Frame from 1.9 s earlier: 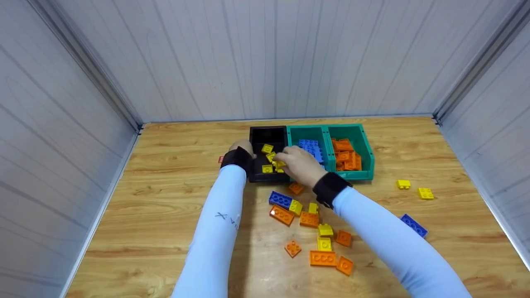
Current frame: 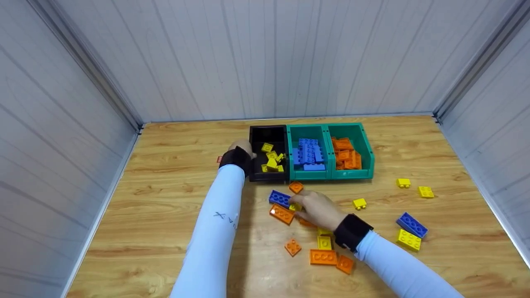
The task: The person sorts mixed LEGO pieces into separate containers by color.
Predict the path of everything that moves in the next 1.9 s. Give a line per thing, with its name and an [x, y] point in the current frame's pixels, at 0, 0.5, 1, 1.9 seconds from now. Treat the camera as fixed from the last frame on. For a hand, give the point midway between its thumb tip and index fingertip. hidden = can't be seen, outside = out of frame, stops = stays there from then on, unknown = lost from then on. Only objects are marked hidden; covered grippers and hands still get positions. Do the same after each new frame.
small yellow LEGO brick: [294, 207] [293, 196] [282, 158] [279, 158]
right hand: [289, 207] [288, 196] [274, 160] [274, 147]

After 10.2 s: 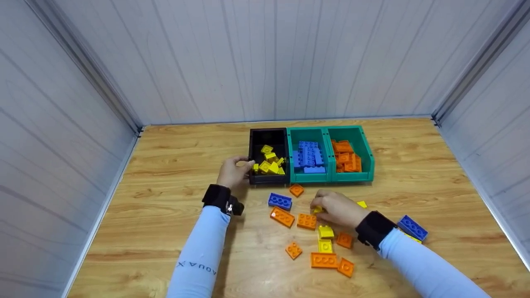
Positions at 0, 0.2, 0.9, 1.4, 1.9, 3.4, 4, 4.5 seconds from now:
small yellow LEGO brick: [317, 209] [310, 199] [277, 159] [280, 164] hidden hidden hidden hidden
small yellow LEGO brick: [325, 232] [325, 232] [325, 232] [325, 232] [325, 232] [314, 197] [309, 184] [274, 155]
square yellow LEGO brick: [325, 246] [325, 246] [325, 246] [325, 246] [325, 246] [314, 209] [325, 218] [325, 218]
right hand: [309, 212] [302, 201] [272, 161] [279, 164] [317, 213] [307, 198] [301, 184] [272, 154]

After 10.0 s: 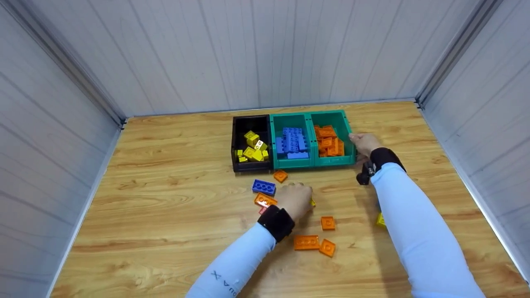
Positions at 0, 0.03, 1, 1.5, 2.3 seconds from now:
square yellow LEGO brick: [312, 202] [313, 203] [250, 146] hidden hidden
left hand: [306, 199] [306, 199] [242, 147] [257, 165] [257, 181]

